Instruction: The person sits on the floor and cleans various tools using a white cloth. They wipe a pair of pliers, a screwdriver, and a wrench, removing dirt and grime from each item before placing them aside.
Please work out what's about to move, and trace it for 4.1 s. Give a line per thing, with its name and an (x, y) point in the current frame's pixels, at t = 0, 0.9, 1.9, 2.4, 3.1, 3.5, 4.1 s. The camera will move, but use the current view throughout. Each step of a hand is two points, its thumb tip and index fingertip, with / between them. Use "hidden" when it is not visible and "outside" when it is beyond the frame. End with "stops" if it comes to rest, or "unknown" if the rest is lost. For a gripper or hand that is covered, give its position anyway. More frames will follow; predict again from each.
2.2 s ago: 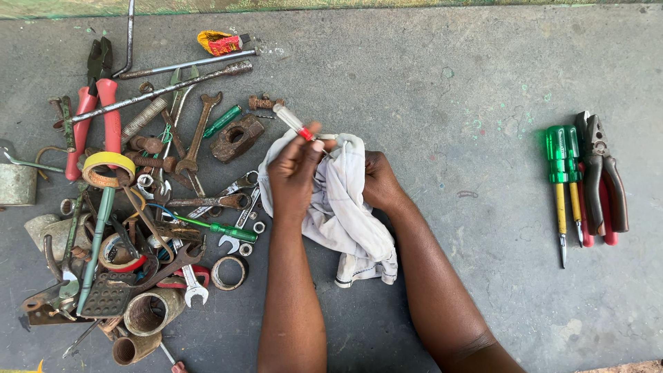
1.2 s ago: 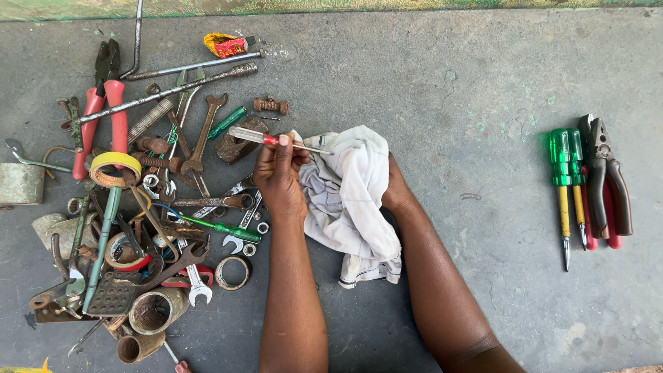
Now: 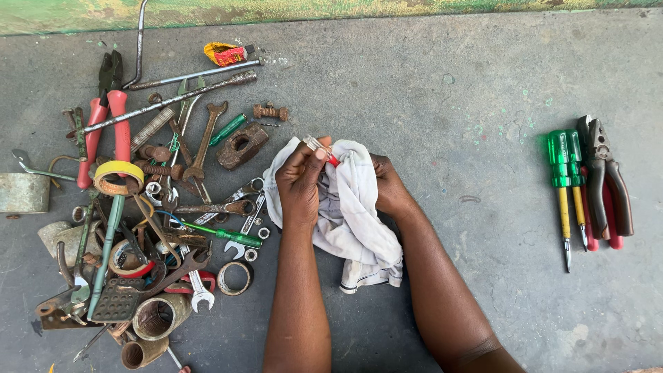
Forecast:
white cloth: (347, 212) (348, 210) (360, 195) (356, 198) (357, 196) (344, 196) (355, 193)
small screwdriver with clear and red handle: (328, 156) (296, 140) (301, 122) (301, 126) (252, 120) (187, 125) (283, 129)
left hand: (321, 154)/(321, 144) (315, 149)/(315, 140) (307, 146)/(307, 132) (295, 146)/(311, 138) (298, 156)/(285, 132) (241, 158)/(232, 141) (276, 156)/(266, 143)
right hand: (341, 179)/(339, 167) (348, 164)/(349, 154) (376, 142)/(377, 135) (368, 147)/(370, 141) (374, 142)/(373, 136) (367, 143)/(368, 136) (403, 133)/(400, 123)

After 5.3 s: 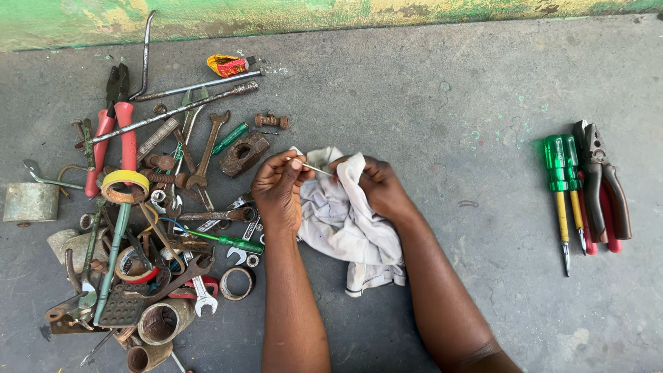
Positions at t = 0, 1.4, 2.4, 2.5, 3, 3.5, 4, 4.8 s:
small screwdriver with clear and red handle: (329, 174) (325, 161) (322, 153) (322, 154) (319, 155) (324, 156) (318, 157) (291, 158)
left hand: (298, 162)/(294, 154) (291, 154)/(278, 144) (318, 153)/(325, 150) (316, 153)/(323, 150) (312, 155)/(320, 148) (318, 155)/(324, 145) (313, 156)/(320, 147) (280, 157)/(287, 149)
right hand: (347, 173)/(337, 167) (347, 173)/(341, 158) (356, 170)/(352, 168) (356, 170)/(352, 169) (368, 159)/(373, 142) (355, 171)/(353, 165) (349, 181)/(350, 167) (339, 199)/(336, 188)

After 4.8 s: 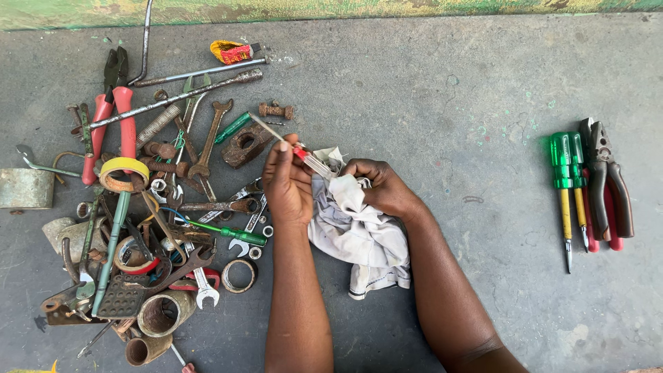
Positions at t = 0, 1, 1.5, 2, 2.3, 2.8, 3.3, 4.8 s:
small screwdriver with clear and red handle: (295, 149) (380, 133) (510, 178) (509, 206) (613, 212) (594, 226) (579, 211) (579, 211)
left hand: (285, 147)/(292, 140) (360, 157)/(356, 149) (454, 240)/(454, 221) (492, 228)/(503, 197) (507, 241)/(503, 201) (554, 252)/(562, 207) (547, 248)/(561, 211) (322, 201)/(313, 192)
right hand: (342, 192)/(339, 181) (392, 134)/(382, 135) (502, 184)/(511, 173) (519, 202)/(515, 203) (617, 222)/(610, 217) (586, 241)/(597, 247) (634, 241)/(626, 243) (330, 183)/(333, 173)

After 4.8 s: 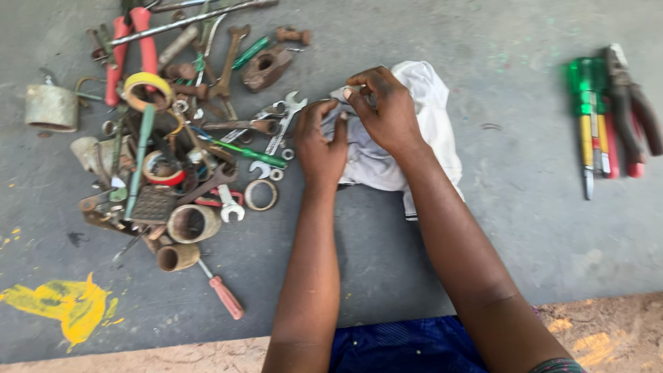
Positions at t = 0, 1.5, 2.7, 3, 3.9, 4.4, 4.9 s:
white cloth: (388, 150) (388, 150) (378, 133) (405, 136) (379, 93) (393, 98) (391, 84)
long rusty ring wrench: (220, 125) (269, 101) (287, 86) (319, 90) (361, 100) (366, 102) (392, 80)
left hand: (341, 117)/(334, 105) (347, 112)/(333, 102) (298, 103)/(301, 80) (330, 113)/(335, 90) (356, 118)/(368, 90) (363, 112)/(366, 92) (386, 92)/(399, 76)
right hand: (351, 95)/(355, 85) (336, 102)/(326, 91) (427, 49)/(415, 56) (453, 71)/(459, 65) (376, 88)/(377, 85) (418, 76)/(420, 59) (393, 80)/(400, 63)

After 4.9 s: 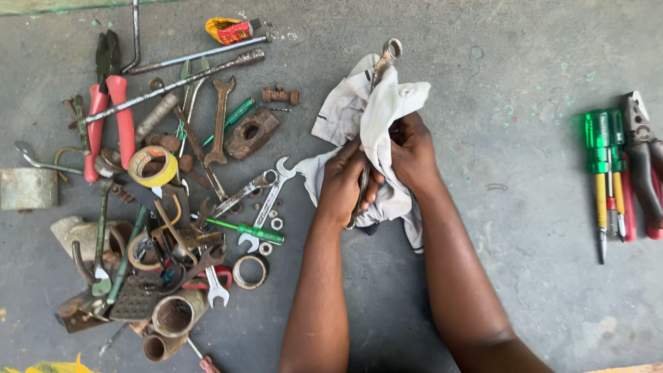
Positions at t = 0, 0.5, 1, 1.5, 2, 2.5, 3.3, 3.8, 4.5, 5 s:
white cloth: (371, 140) (376, 146) (383, 145) (371, 155) (383, 142) (383, 144) (386, 149) (388, 147) (385, 143) (384, 151)
long rusty ring wrench: (370, 140) (369, 155) (373, 155) (364, 160) (373, 158) (376, 157) (376, 171) (380, 165) stops
small metal pin with blue tip: (281, 110) (281, 110) (281, 110) (281, 110) (281, 110) (281, 110) (281, 110) (281, 110) (281, 110) (311, 136)
left hand: (365, 150)/(378, 131) (360, 169)/(369, 153) (365, 168)/(375, 157) (361, 158)/(366, 178) (369, 163)/(367, 186) (369, 164)/(375, 170) (332, 147)/(294, 125) (334, 145)/(291, 122) (382, 166)/(376, 153) (323, 149)/(317, 138)
right hand: (373, 132)/(380, 114) (397, 118)/(399, 108) (403, 117)/(394, 115) (384, 132)/(381, 123) (411, 117)/(415, 105) (415, 112)/(425, 99) (412, 112)/(415, 97) (411, 113)/(413, 100) (411, 110)/(414, 98) (417, 106)/(417, 97)

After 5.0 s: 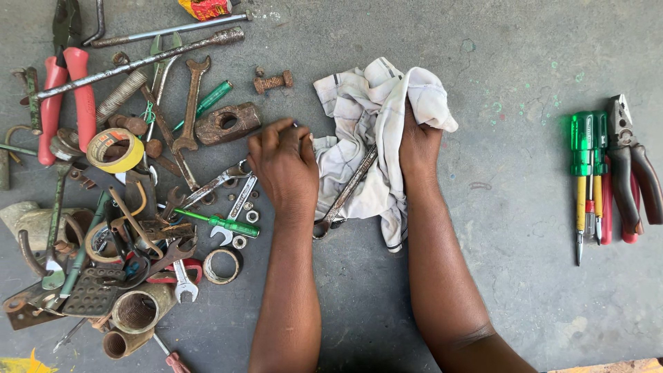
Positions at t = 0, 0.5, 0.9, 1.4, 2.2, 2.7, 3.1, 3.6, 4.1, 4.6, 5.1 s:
white cloth: (373, 145) (372, 147) (377, 145) (384, 145) (388, 152) (391, 156) (376, 166) (378, 139) (381, 165) (391, 134) (376, 167)
long rusty ring wrench: (370, 157) (372, 157) (374, 166) (378, 161) (382, 160) (378, 156) (368, 133) (375, 155) (370, 154) (322, 124) (333, 130)
small metal pin with blue tip: (295, 125) (258, 70) stops
left hand: (308, 141)/(301, 128) (160, 169)/(197, 104) (386, 158)/(374, 157) (382, 171)/(382, 188) (379, 177)/(376, 195) (373, 169)/(379, 190) (360, 152)/(370, 175) (382, 168)/(379, 182) (378, 166)/(377, 178) (311, 139)/(338, 121) (340, 162)/(338, 113)
right hand: (410, 98)/(410, 88) (413, 100)/(410, 92) (428, 97)/(424, 90) (437, 100)/(431, 94) (447, 99)/(430, 102) (435, 103)/(419, 105) (392, 113)/(381, 108) (415, 101)/(410, 99) (401, 109)/(394, 114) (469, 103)/(440, 82) (390, 126)/(387, 118)

